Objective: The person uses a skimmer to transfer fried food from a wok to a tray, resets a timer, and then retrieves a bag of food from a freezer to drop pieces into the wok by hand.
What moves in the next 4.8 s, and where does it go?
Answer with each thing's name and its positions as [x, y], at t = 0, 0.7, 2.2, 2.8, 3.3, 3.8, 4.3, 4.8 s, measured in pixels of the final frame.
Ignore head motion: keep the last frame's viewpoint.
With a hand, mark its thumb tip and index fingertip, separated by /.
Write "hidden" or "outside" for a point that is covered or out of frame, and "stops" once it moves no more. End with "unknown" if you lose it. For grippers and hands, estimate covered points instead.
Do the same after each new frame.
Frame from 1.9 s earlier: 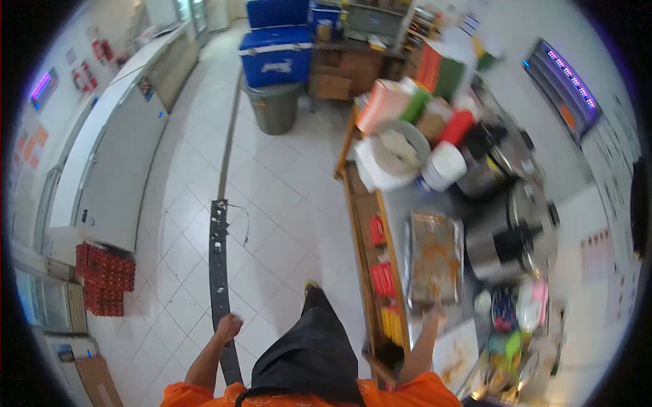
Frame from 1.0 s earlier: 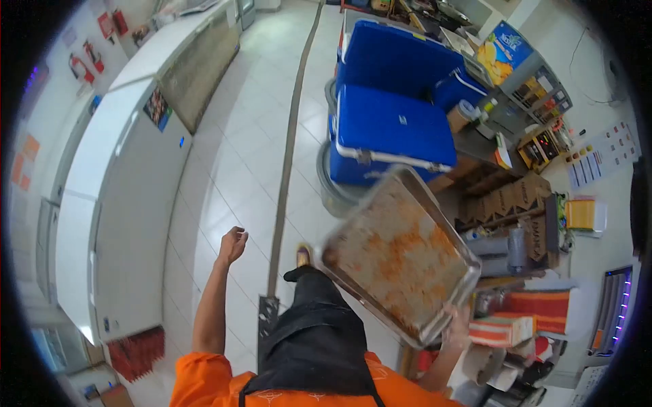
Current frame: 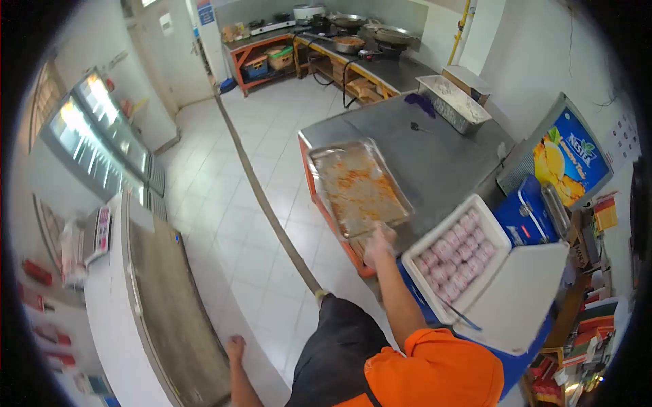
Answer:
rectangular metal tray: [360, 187] [374, 135] [383, 134] stops
large long-handled mesh strainer: hidden [318, 23] [330, 15] [358, 70] [372, 79] [357, 49] [336, 22] [348, 37]
left hand: [240, 338]/[241, 340] [223, 200]/[220, 204] [286, 64]/[282, 66] [298, 66]/[296, 68] [279, 73]/[279, 73] [294, 64]/[291, 66] [298, 50]/[297, 54] [334, 35]/[334, 37]
right hand: [376, 222]/[378, 221] [346, 102]/[353, 108] [306, 27]/[303, 28] [338, 84]/[334, 88] [337, 101]/[335, 106] [315, 64]/[312, 66] [321, 33]/[317, 35] [350, 43]/[348, 45]

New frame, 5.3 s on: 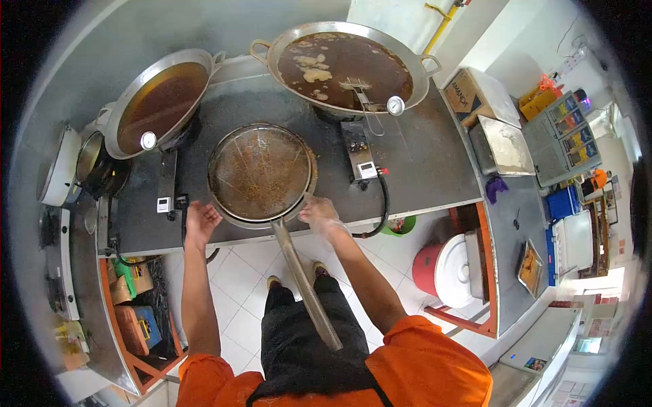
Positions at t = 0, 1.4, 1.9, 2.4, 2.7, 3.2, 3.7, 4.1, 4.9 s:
large long-handled mesh strainer: [261, 173] [239, 167] [245, 163] [240, 166] [236, 168] [230, 174] [227, 176] [232, 171] [242, 161]
round steel bowl: [264, 180] [245, 171] stops
small wire-handled skimmer: [360, 92] [383, 47] [386, 72] [344, 77] [318, 71] [276, 82] [239, 155] [273, 71] [363, 50]
left hand: [198, 200]/[208, 207] [261, 320]/[270, 316] [264, 318]/[277, 320] [260, 318]/[273, 318] [252, 317]/[267, 317] [248, 317]/[259, 317] [243, 321]/[248, 320] [238, 321]/[247, 313] [234, 315]/[248, 310]
right hand: [302, 205]/[304, 205] [436, 69]/[436, 67] [413, 85]/[411, 84] [391, 82]/[392, 87] [388, 81]/[397, 92] [371, 128]/[374, 126] [309, 202]/[313, 200] [361, 144]/[361, 154] [405, 79]/[405, 79]

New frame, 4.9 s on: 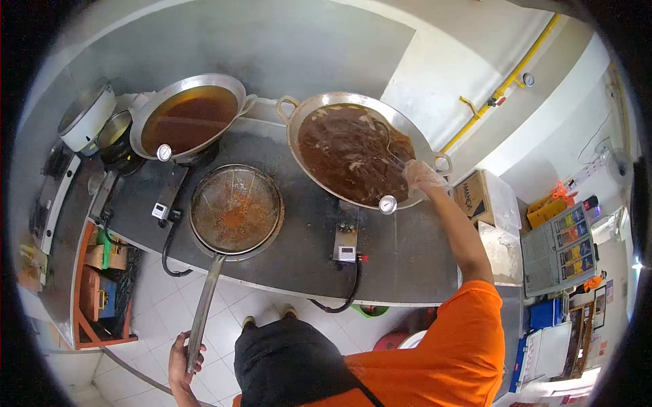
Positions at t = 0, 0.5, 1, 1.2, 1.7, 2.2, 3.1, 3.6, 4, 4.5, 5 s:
small wire-handled skimmer: [381, 136] [335, 140] [320, 146] [295, 141] [241, 193] [424, 139] [347, 160] [324, 152] [228, 200] [239, 211] [239, 211]
left hand: [180, 334]/[194, 334] [182, 335]/[195, 336] [179, 337]/[192, 336] [181, 340]/[193, 337] [179, 341]/[188, 336] [183, 337]/[189, 332] [172, 356]/[162, 349] [198, 376]/[189, 378] [184, 370]/[188, 374] unknown
right hand: [409, 177]/[410, 177] [386, 180]/[387, 178] [380, 193]/[383, 205] [361, 212]/[363, 212] [293, 249]/[304, 253] [451, 177]/[452, 176] [413, 191]/[411, 187] [403, 193]/[407, 203] [270, 262]/[278, 265] unknown

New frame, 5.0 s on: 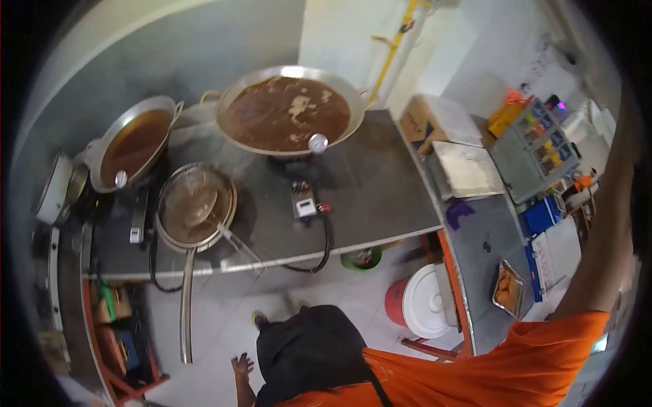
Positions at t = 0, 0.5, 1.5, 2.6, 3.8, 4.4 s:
left hand: [245, 354]/[237, 355] [260, 387]/[254, 389] [250, 403]/[253, 404] outside [264, 389]/[255, 390] [263, 392]/[253, 394]

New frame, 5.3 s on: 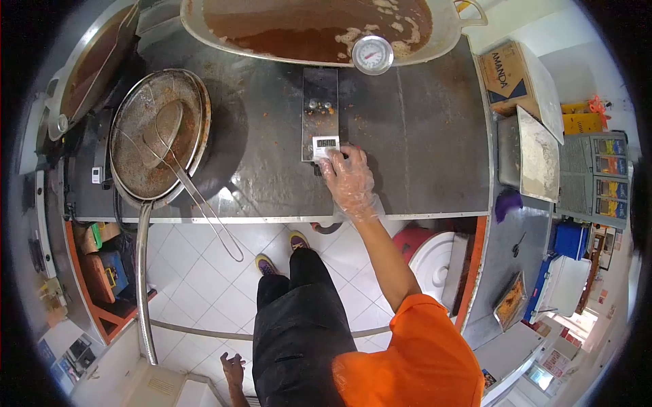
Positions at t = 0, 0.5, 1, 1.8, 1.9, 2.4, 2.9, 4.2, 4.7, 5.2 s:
small wire-handled skimmer: [163, 133] [163, 133] [163, 133] [163, 133] [163, 133] [154, 135] outside [265, 6] outside hidden
white digital timer: [326, 148] [326, 148] [274, 198] [274, 198] [274, 198] [274, 198] [274, 198] [274, 198] [274, 198] hidden
left hand: [236, 356]/[227, 353] [237, 355]/[228, 352] [238, 357]/[229, 354] [245, 360]/[236, 357] [248, 359]/[240, 357] [246, 351]/[244, 348] [204, 327]/[209, 323] [227, 324]/[224, 324] [221, 341]/[218, 341] [263, 401]/[263, 399]
right hand: [328, 166]/[334, 154] [329, 168]/[334, 156] [331, 164]/[338, 141] [298, 187]/[310, 176] [313, 181]/[327, 180] [174, 224]/[190, 252] [358, 21]/[399, 39] [401, 12]/[401, 13] [293, 51]/[311, 57] [223, 171]/[224, 167]

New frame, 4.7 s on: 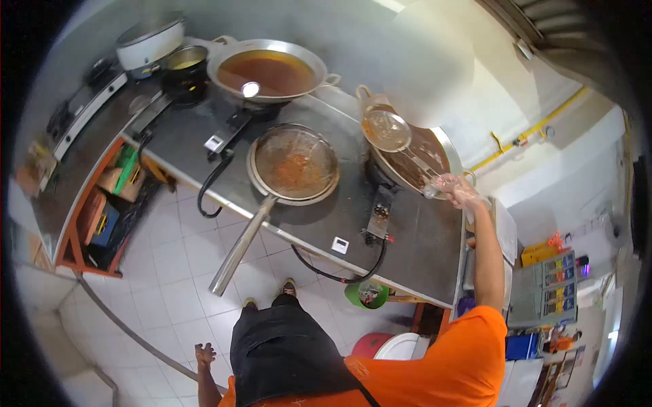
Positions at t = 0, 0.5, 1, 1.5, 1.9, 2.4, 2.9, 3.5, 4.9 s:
left hand: [209, 344]/[202, 344] outside outside outside outside unknown
right hand: [441, 185]/[439, 186] [329, 212]/[330, 210] [218, 338]/[216, 326] unknown

